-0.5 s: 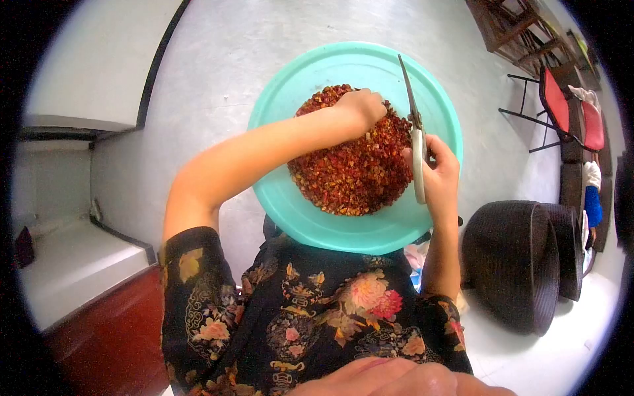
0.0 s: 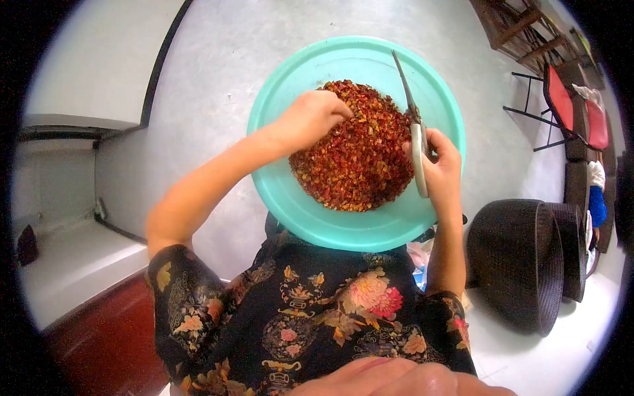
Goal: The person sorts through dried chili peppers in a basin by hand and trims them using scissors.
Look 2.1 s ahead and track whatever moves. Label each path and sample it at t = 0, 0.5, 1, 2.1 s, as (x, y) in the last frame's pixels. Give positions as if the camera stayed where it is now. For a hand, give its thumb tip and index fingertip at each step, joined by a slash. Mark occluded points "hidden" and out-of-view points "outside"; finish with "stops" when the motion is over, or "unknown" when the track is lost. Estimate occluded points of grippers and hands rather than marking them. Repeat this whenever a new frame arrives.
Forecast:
grey-handled metal scissors: (416, 123) (387, 142) (380, 142) (376, 147)
small dried red chili piece: hidden (349, 110) (344, 118) (341, 124)
right hand: (402, 147)/(414, 144) (384, 172)/(403, 155) (391, 171)/(403, 155) (388, 174)/(401, 166)

